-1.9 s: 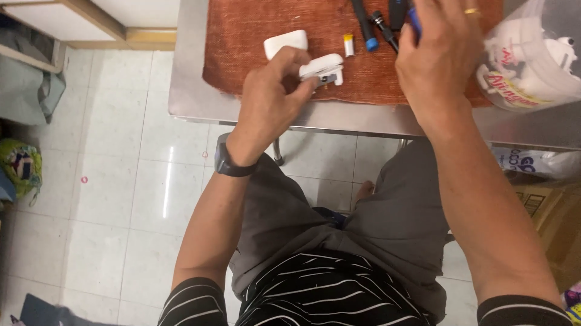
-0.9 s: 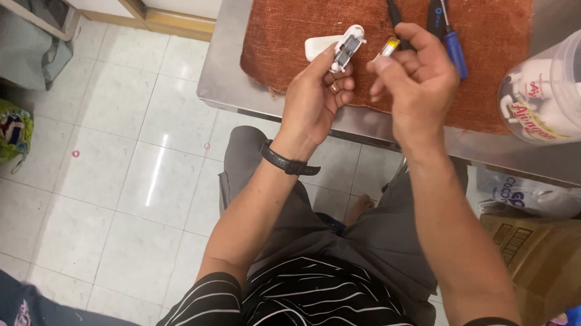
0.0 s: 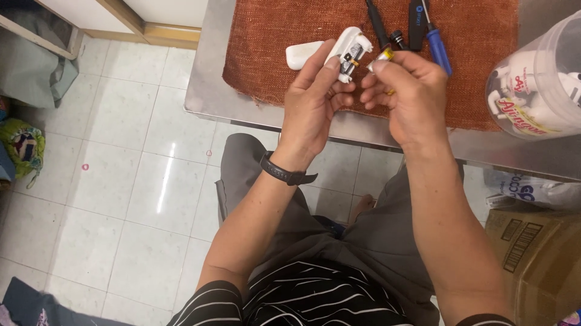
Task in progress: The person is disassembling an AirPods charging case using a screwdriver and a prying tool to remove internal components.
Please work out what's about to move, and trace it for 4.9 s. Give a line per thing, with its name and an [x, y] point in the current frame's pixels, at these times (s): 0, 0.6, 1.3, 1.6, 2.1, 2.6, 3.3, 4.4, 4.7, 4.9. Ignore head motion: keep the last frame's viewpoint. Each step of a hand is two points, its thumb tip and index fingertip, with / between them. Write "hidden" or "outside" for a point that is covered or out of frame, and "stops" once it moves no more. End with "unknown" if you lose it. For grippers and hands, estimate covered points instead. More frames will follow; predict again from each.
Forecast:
white AirPods case inner assembly with lid: [350, 53] [347, 52] [356, 54] [354, 52] [355, 52] [352, 55] [322, 51] [304, 42] [306, 48] [309, 50]
small silver battery with yellow tape: [381, 60] [366, 53] hidden hidden hidden hidden [366, 57] stops
black precision screwdriver with silver rings: [399, 41] [399, 41] [399, 41] [399, 41] [399, 41] [399, 41] [399, 41] [399, 41] [399, 41] [382, 40]
left hand: [337, 63]/[335, 42] [331, 62]/[341, 48] [338, 63]/[352, 46] [338, 65]/[340, 43] [346, 72]/[336, 45] [340, 70]/[339, 45] [308, 59]/[326, 56] [289, 49]/[300, 22] [289, 49]/[304, 25] [290, 48]/[309, 27]
right hand: [372, 67]/[368, 68] [350, 76]/[359, 44] [354, 75]/[368, 48] [355, 73]/[366, 48] [361, 69]/[366, 42] [348, 74]/[358, 52] [444, 58]/[450, 39] [428, 42]/[431, 44] [431, 51]/[428, 46] [413, 56]/[398, 29]

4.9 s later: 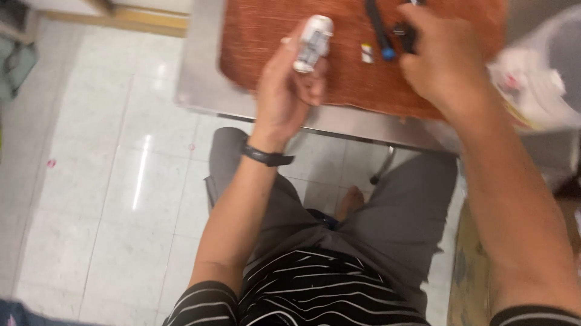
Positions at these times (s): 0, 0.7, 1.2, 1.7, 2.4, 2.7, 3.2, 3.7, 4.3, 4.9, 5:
white AirPods case inner assembly with lid: [313, 43] [318, 45] [316, 44] [315, 41] [315, 39] [317, 41] [316, 43] [319, 42] [328, 38] [331, 36] [333, 36]
black precision screwdriver with silver rings: [406, 37] hidden hidden hidden hidden hidden hidden hidden [328, 100] [343, 53] [349, 50]
left hand: [295, 41]/[312, 19] [302, 47]/[317, 17] [300, 45]/[315, 18] [300, 45]/[310, 17] [302, 46]/[305, 11] [305, 46]/[309, 13] [303, 44]/[315, 17] [304, 47]/[311, 15] [318, 56]/[309, 16] [325, 59]/[311, 17] [327, 59]/[314, 17]
right hand: [414, 52]/[400, 24] [372, 56]/[412, 49] [346, 51]/[360, 49] [332, 30]/[358, 44] [333, 42]/[364, 55] [346, 46]/[358, 62] [338, 59]/[317, 73] [331, 47]/[360, 61] [378, 55]/[390, 54] [395, 58]/[401, 62] [397, 57]/[401, 66]

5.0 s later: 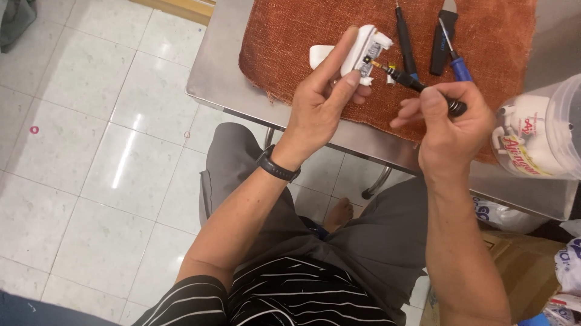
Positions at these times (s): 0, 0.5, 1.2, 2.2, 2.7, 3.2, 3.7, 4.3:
white AirPods case inner assembly with lid: [366, 54] [368, 57] [369, 60] [349, 60] stops
black precision screwdriver with silver rings: [420, 88] [418, 90] [424, 94] [418, 85] [398, 80] [394, 78] [389, 68] [387, 68]
left hand: [356, 76]/[351, 32] [358, 77]/[355, 35] [358, 77]/[356, 35] [330, 64]/[354, 37] stops
right hand: [426, 86]/[427, 95] [423, 89]/[420, 97] [429, 91]/[432, 97] [411, 76]/[444, 54] [384, 69]/[401, 52] [367, 65]/[388, 75] [373, 58]/[384, 60] [385, 70]/[383, 55]

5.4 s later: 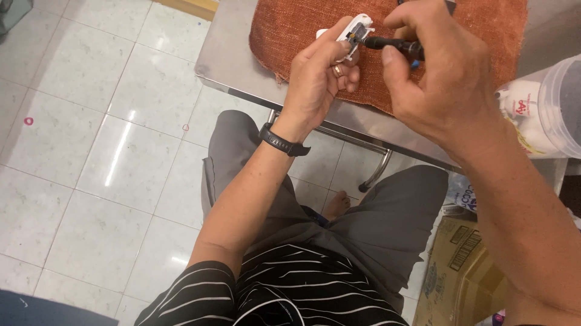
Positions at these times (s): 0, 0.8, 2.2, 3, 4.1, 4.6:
black precision screwdriver with silver rings: [397, 45] [399, 40] [415, 56] [431, 56] [421, 60] [420, 62]
left hand: [348, 46]/[352, 18] [345, 46]/[353, 17] [350, 46]/[342, 10] [357, 51]/[348, 13] stops
right hand: [389, 47]/[392, 26] [395, 41]/[393, 24] [430, 48]/[437, 42] [447, 40]/[450, 43] [428, 57]/[432, 66] [432, 58]/[429, 75]

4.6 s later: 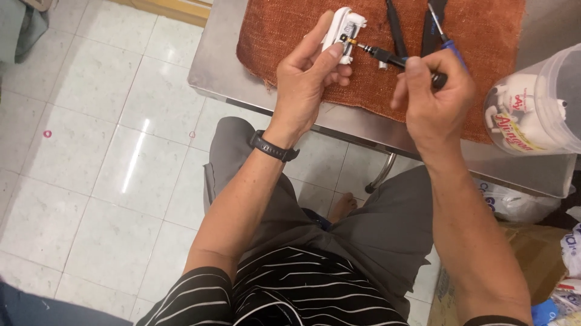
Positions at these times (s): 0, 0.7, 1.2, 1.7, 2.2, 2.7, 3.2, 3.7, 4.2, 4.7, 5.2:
white AirPods case inner assembly with lid: [344, 35] [346, 37] [345, 37] [344, 37] [342, 36] [343, 38] [342, 38] [346, 40] [345, 39] [316, 29] [307, 31]
black precision screwdriver with silver rings: [401, 62] [399, 67] [398, 64] [398, 63] [394, 64] [395, 66] [394, 66] [395, 69] [394, 68] [461, 75] [437, 57]
left hand: [341, 52]/[328, 15] [342, 52]/[332, 16] [341, 53]/[330, 18] [340, 52]/[328, 18] [339, 51]/[328, 17] [339, 51]/[329, 18] [337, 50]/[327, 18] [341, 53]/[333, 19] [339, 52]/[331, 18] [311, 41]/[299, 13] [295, 43]/[312, 34]
right hand: [412, 57]/[412, 75] [411, 62]/[405, 83] [408, 62]/[406, 72] [407, 61]/[410, 71] [408, 58]/[403, 81] [403, 63]/[400, 78] [400, 69]/[399, 77] [411, 61]/[396, 92] [402, 66]/[396, 83] [450, 61]/[442, 65] [432, 62]/[439, 56]

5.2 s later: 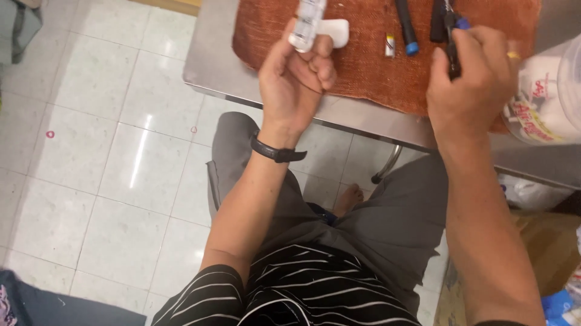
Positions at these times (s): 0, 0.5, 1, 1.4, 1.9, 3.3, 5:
white AirPods case inner assembly with lid: [308, 21] [364, 47] [376, 45] [377, 38] [365, 52] [371, 45] [532, 50]
left hand: [295, 34]/[314, 24] [345, 50]/[356, 24] [351, 49]/[357, 19] [355, 50]/[358, 14] [360, 55]/[360, 12] [355, 56]/[362, 42] [434, 18]/[414, 24]
right hand: [445, 49]/[453, 42] [342, 69]/[386, 19] [378, 73]/[402, 18] [388, 61]/[391, 25] [378, 77]/[386, 59] [357, 71]/[393, 34] [551, 53]/[534, 36]

